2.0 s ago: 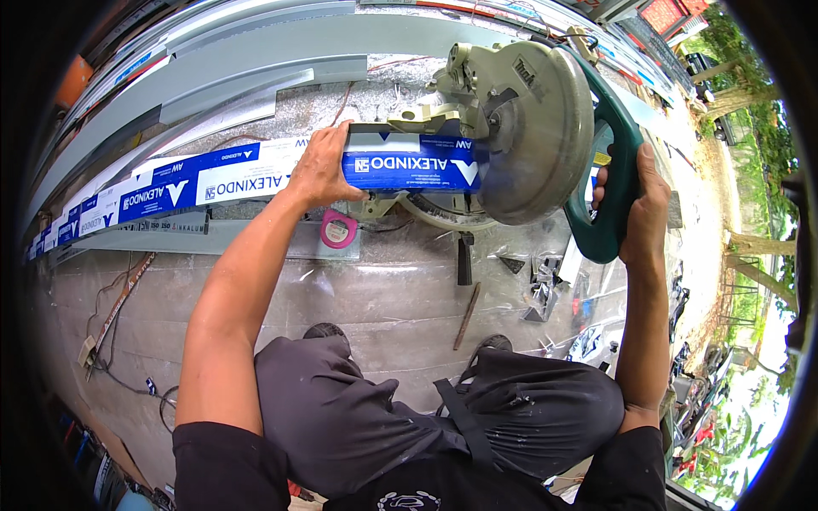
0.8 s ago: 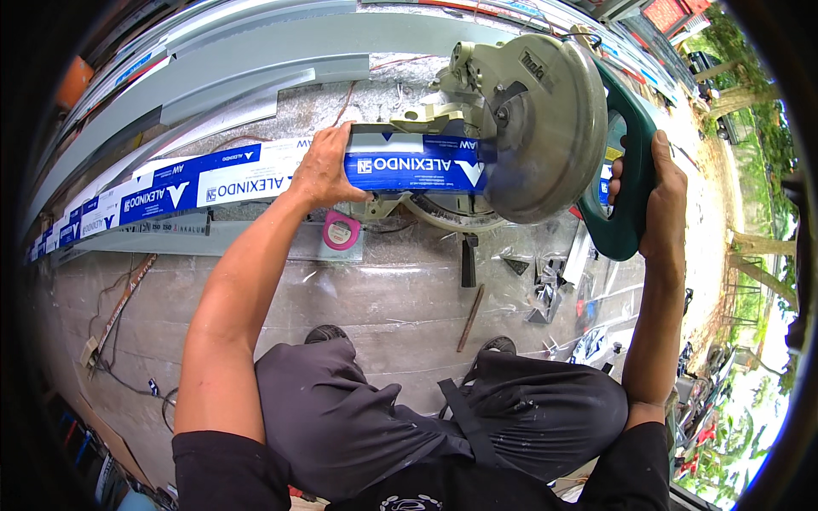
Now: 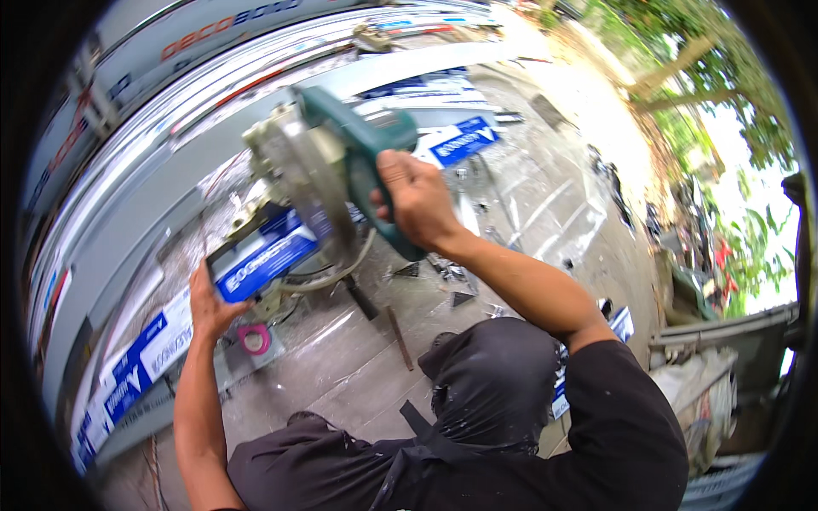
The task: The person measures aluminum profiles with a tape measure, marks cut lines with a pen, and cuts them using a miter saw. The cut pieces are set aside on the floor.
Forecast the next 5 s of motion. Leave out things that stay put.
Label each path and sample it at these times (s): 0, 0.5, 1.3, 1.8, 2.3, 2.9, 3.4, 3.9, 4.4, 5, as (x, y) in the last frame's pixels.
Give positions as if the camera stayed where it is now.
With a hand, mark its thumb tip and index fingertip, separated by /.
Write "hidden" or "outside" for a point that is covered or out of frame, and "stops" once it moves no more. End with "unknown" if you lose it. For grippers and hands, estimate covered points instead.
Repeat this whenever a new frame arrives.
miter saw with green handle: (326, 172) (324, 177) (299, 104) stops
long blue-and-white aluminum profile: (173, 332) (180, 322) (177, 323) (204, 296) (198, 303) (189, 331) (253, 285) (205, 321) stops
short blue-and-white aluminum profile piece: (447, 148) (447, 148) (447, 148) (443, 187) (632, 341) (601, 357) (621, 328) stops
pink and blue tape measure: (253, 339) (253, 339) (253, 339) (253, 339) (253, 339) (253, 339) (253, 339) (253, 339) (292, 362) (326, 357)
flat brown metal marking tool: (399, 337) (399, 337) (399, 337) (399, 337) (399, 337) (399, 337) (399, 337) (394, 335) (361, 320) (352, 328)
left hand: (243, 305)/(204, 256) (238, 306)/(205, 258) (235, 307)/(194, 260) (220, 301)/(186, 254) (217, 303)/(184, 255) (189, 371)/(163, 318) (310, 274)/(278, 225) (274, 363)/(236, 328) (281, 352)/(300, 339) (324, 335)/(330, 330)
right hand: (383, 154)/(379, 185) (377, 195)/(373, 209) (413, 79)/(405, 96) (422, 176)/(417, 183) (611, 345)/(620, 347) (598, 326)/(607, 328) (428, 336)/(411, 327) (412, 335)/(403, 330) (364, 339)/(349, 322) (341, 350)/(344, 335)

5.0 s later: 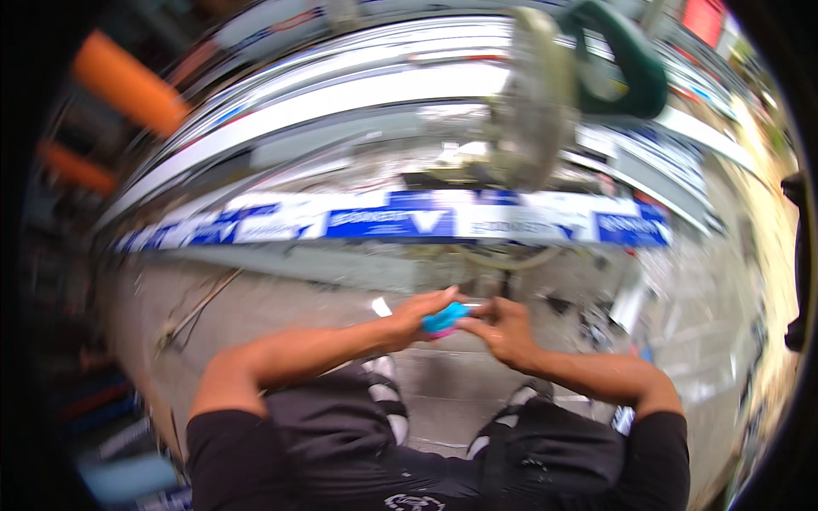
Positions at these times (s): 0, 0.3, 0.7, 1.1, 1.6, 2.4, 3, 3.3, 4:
long blue-and-white aluminum profile: (377, 220) (377, 220) (377, 220) (402, 217) (400, 233) (466, 238) (450, 239) stops
pink and blue tape measure: (444, 319) (385, 267) (322, 217) (321, 216) (323, 225) (377, 224) (379, 240) (381, 244) (385, 245)
flat brown metal marking tool: (483, 313) (550, 257) (677, 212) (607, 188) (615, 232) (650, 241) (659, 221) (570, 208) (557, 224)
left hand: (457, 302)/(464, 303) (402, 273)/(378, 277) (325, 217)/(303, 215) (334, 214)/(313, 208) (334, 227)/(313, 220) (390, 225)/(370, 219) (392, 242)/(372, 235) (394, 245)/(374, 238) (396, 244)/(378, 240)
right hand: (460, 324)/(472, 315) (531, 270)/(531, 276) (664, 213)/(665, 222) (602, 242)/(611, 186) (621, 270)/(618, 214) (647, 280)/(654, 226) (668, 201)/(636, 200) (559, 199)/(544, 215) (522, 241)/(525, 233)

